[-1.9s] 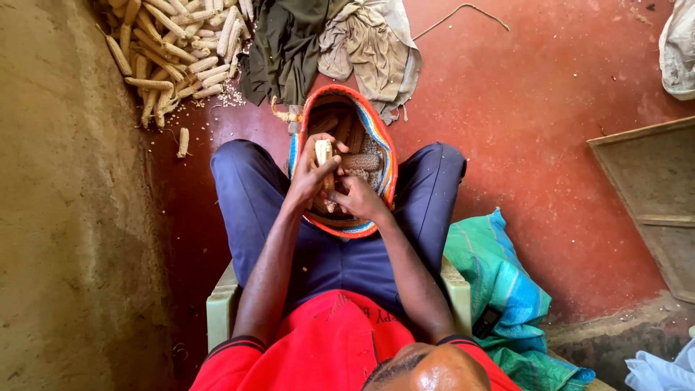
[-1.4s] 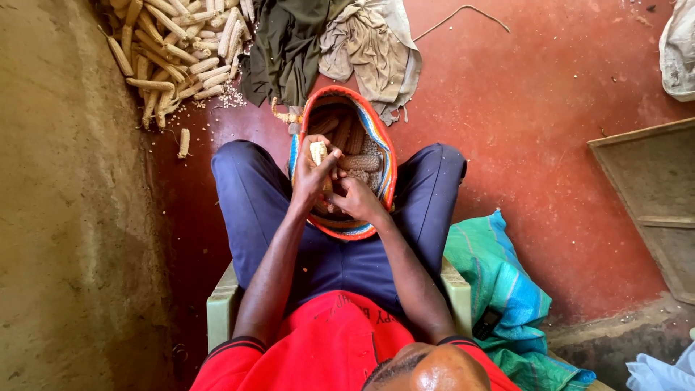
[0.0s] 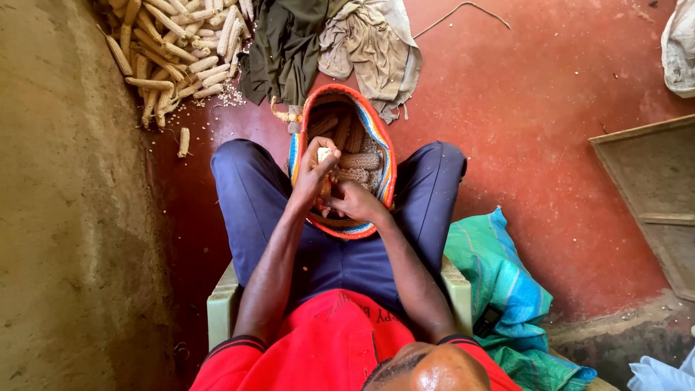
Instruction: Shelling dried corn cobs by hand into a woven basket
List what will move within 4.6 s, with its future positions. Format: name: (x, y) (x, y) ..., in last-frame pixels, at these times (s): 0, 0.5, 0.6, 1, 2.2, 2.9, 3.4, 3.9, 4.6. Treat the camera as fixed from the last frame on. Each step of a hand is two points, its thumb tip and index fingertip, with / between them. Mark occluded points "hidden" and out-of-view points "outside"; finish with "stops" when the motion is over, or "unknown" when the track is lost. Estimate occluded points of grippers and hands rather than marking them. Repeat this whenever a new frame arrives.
slender pale corn cob: (325, 174) (329, 164) (333, 164) (338, 169) (340, 175) (328, 165) (324, 163) (324, 161) (336, 178)
left hand: (339, 153)/(336, 149) (326, 144)/(330, 129) (331, 146)/(330, 129) (337, 151)/(338, 139) (345, 151)/(347, 140) (320, 142)/(319, 134) (317, 141)/(313, 133) (322, 142)/(317, 138) (345, 152)/(348, 148)
right hand: (314, 200)/(333, 213) (331, 178)/(336, 153) (335, 169)/(343, 145) (347, 156)/(339, 169) (346, 163)/(338, 173) (337, 166)/(338, 182) (334, 171)/(332, 173) (342, 165)/(339, 179) (331, 172)/(333, 167)

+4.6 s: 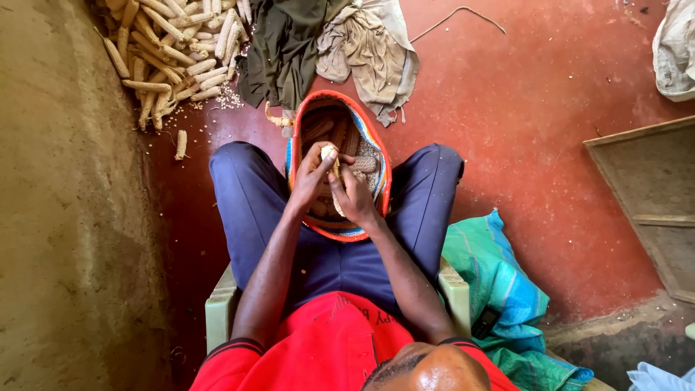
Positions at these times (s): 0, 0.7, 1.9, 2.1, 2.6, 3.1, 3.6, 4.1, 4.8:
slender pale corn cob: (335, 179) (338, 187) (333, 194) (336, 198) (336, 202) (340, 202) (336, 201) stops
left hand: (344, 153)/(347, 149) (343, 151)/(351, 155) (335, 156)/(351, 165) (333, 160)/(357, 158) (336, 164)/(356, 154) (338, 158)/(357, 153) (324, 153)/(353, 154) (333, 154)/(356, 157) (324, 149)/(337, 161)
right hand: (330, 174)/(331, 169) (336, 168)/(331, 167) (342, 168)/(331, 175) (339, 165)/(331, 170) (345, 166)/(339, 168) (341, 164)/(334, 178) (336, 167)/(335, 181) (345, 162)/(336, 181) (335, 159)/(320, 172)

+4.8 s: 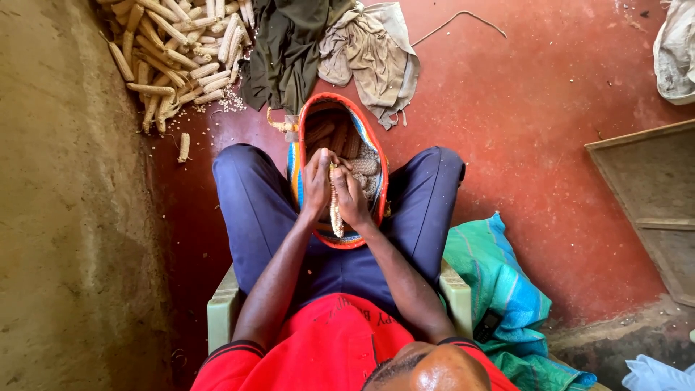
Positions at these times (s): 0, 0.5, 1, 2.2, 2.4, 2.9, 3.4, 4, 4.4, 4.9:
slender pale corn cob: (336, 201) (334, 201) (333, 196) (336, 179) (333, 178) (334, 177) (327, 182) (332, 173) stops
left hand: (326, 151)/(339, 163) (325, 149)/(335, 165) (315, 148)/(326, 164) (332, 156)/(335, 147) (335, 154)/(333, 152) (327, 153)/(339, 145) (333, 161)/(336, 153) (337, 150)/(340, 162) (332, 152)/(337, 160) (337, 152)/(351, 160)
right hand: (337, 161)/(322, 174) (331, 168)/(326, 181) (333, 170)/(330, 187) (325, 188)/(323, 180) (329, 189)/(329, 182) (331, 195)/(330, 184) (329, 200)/(329, 197) (336, 169)/(331, 171) (344, 161)/(336, 179) (343, 164)/(332, 176)

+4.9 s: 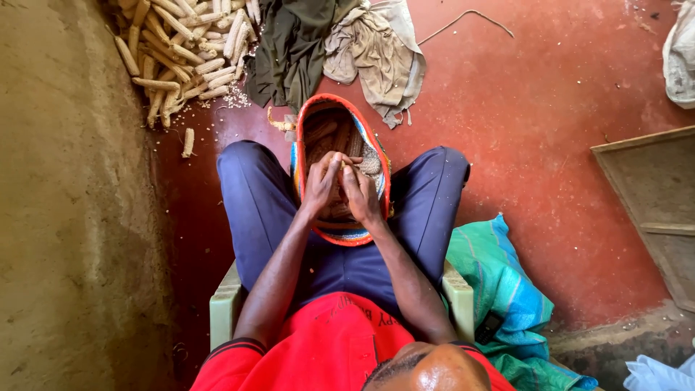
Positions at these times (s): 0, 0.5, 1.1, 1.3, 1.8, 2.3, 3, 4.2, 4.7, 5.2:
slender pale corn cob: (340, 174) (328, 167) (341, 174) (326, 157) (350, 167) (553, 226) hidden hidden hidden hidden
striped woven basket: (341, 169) (341, 169) (341, 169) (341, 169) (337, 166) (327, 155) (336, 158) (334, 158) (331, 161) (330, 165)
left hand: (341, 151)/(356, 159) (332, 144)/(338, 152) (348, 162)/(343, 166) (319, 130)/(322, 138) (307, 138)/(303, 127) (289, 136)/(281, 130) (352, 156)/(346, 154) (357, 170)/(361, 153) (348, 178)/(351, 155) (352, 151)/(341, 129)
right hand: (347, 163)/(335, 175) (338, 172)/(336, 181) (352, 157)/(342, 170) (348, 157)/(337, 167) (363, 191)/(363, 179) (543, 230)/(551, 227) (322, 250)/(317, 245) (333, 241)/(331, 232) stops

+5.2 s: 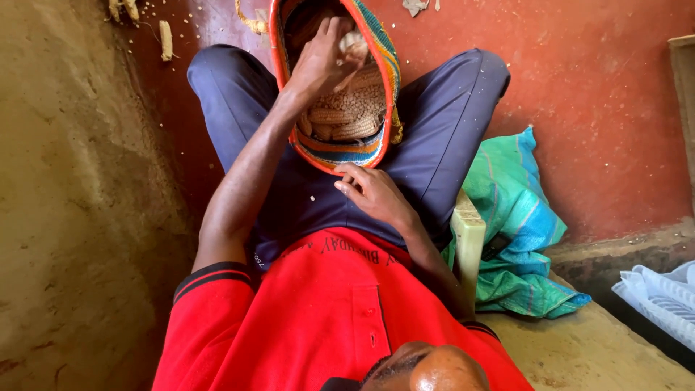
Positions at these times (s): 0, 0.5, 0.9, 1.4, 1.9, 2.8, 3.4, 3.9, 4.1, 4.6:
striped woven basket: (335, 83) (333, 86) (336, 82) (333, 80) (333, 80) (333, 80) (333, 80) (342, 84) (353, 81) (353, 74)
half-shelled reddish corn cob: hidden hidden (359, 101) (329, 104) (331, 119) (321, 124) (333, 118) (358, 126) (369, 117) (361, 103)
dry corn husk strip: hidden hidden hidden (341, 74) (367, 92) (237, 28) (174, 24) stops
left hand: (362, 66)/(347, 32) (368, 123)/(373, 113) (354, 99)/(368, 69) (325, 76)/(340, 61) (342, 94)/(354, 89) (324, 83)/(330, 84) (329, 79)/(344, 82) (299, 79)/(286, 64) (303, 66)/(294, 53) (318, 66)/(309, 48)
right hand: (337, 186)/(335, 172) (336, 185)/(335, 172) (340, 184)/(335, 169) (333, 98)/(347, 86) (369, 87)/(367, 93) (217, 83)/outside (332, 89)/(330, 83) (351, 87)/(346, 94) (369, 71)/(362, 82) (354, 55)/(345, 66)

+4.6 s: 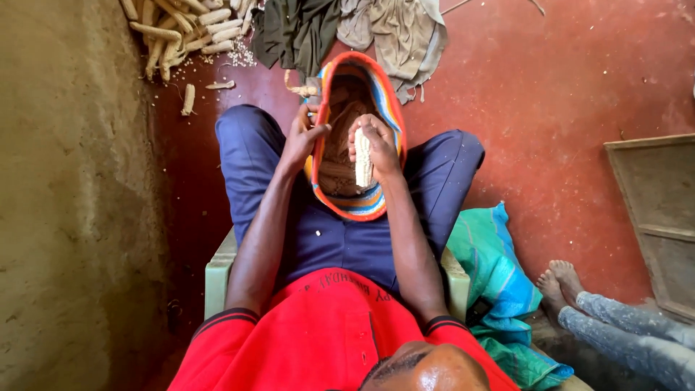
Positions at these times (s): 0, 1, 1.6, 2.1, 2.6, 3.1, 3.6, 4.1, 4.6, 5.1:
half-shelled reddish corn cob: (364, 156) (346, 149) (347, 143) (346, 149) (340, 152) (339, 145) (350, 157) (350, 158) (349, 159) (346, 164)
left hand: (328, 128)/(323, 114) (347, 135)/(353, 134) (366, 120)/(367, 116) (347, 124)/(353, 122) (351, 125)/(349, 124) (336, 119)/(339, 113) (345, 125)/(363, 124) (336, 120)/(345, 113) stops
right hand: (362, 119)/(353, 128) (358, 110)/(342, 118) (370, 115)/(356, 105) (367, 117)/(354, 111) (363, 117)/(350, 112) (341, 128)/(338, 117) (343, 134)/(345, 125) (339, 137)/(341, 127) stops

